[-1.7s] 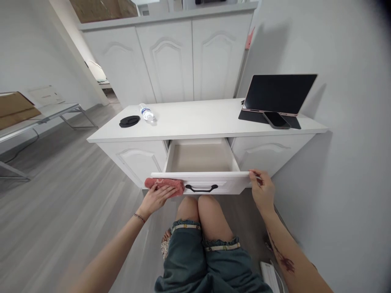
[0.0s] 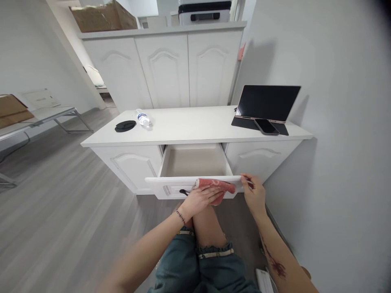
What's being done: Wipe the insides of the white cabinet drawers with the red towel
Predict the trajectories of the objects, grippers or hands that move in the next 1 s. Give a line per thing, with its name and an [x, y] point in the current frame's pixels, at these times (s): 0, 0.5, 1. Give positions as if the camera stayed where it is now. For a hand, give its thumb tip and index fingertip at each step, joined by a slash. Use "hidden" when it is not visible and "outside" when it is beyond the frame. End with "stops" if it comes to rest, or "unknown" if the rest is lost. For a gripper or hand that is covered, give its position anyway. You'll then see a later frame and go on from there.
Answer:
red towel: [216, 189] [230, 189] [237, 199]
left hand: [214, 199]/[223, 192] [229, 199]/[238, 192] [237, 211]/[247, 207]

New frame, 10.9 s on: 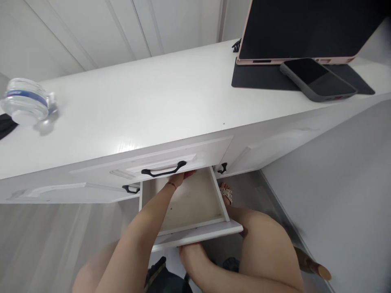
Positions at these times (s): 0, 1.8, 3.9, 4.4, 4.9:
red towel: [189, 173] hidden [168, 202] [143, 232] [103, 283]
white drawer with black handle: [183, 213] hidden [183, 210] [179, 233] [180, 220]

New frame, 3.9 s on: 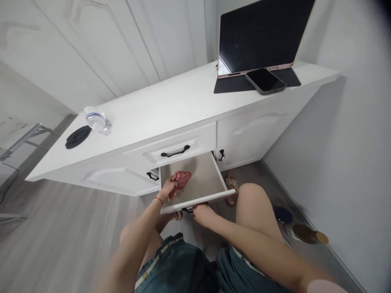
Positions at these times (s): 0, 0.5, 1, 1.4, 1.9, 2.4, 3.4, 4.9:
red towel: [180, 181] [165, 198] [142, 222] [165, 192] [198, 181] [216, 182] [195, 194] [216, 185]
white drawer with black handle: [192, 187] [183, 204] [186, 199] [187, 187] [184, 182] hidden hidden [187, 184]
right hand: [196, 214]/[194, 212] [223, 200]/[218, 194] [224, 193]/[221, 189] [217, 177]/[218, 174] [226, 162]/[222, 166] unknown

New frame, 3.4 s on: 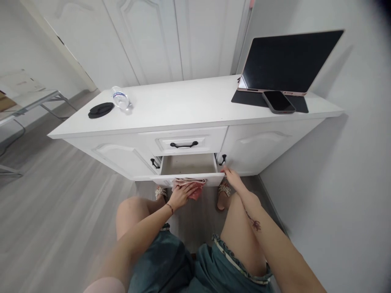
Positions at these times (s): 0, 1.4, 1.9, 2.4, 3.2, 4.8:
red towel: [191, 187] [211, 184] [197, 181] [169, 181] [132, 186] [160, 177]
white drawer with black handle: hidden [188, 174] [186, 174] [187, 175] [183, 176] [181, 162]
left hand: [188, 195]/[198, 187] [205, 186]/[206, 182] [186, 184]/[192, 175] [156, 185]/[160, 175] [126, 198]/[130, 178] [154, 186]/[155, 174]

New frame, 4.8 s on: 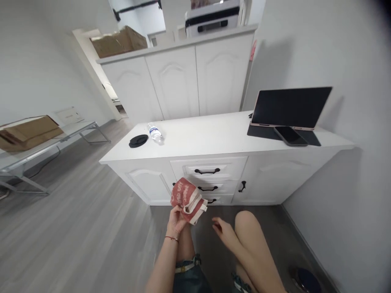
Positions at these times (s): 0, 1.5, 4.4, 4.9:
red towel: [189, 201] [217, 216] hidden hidden
white drawer with black handle: [207, 168] [207, 168] [208, 173] [209, 182]
left hand: [184, 210]/[185, 198] [209, 216]/[215, 209] unknown

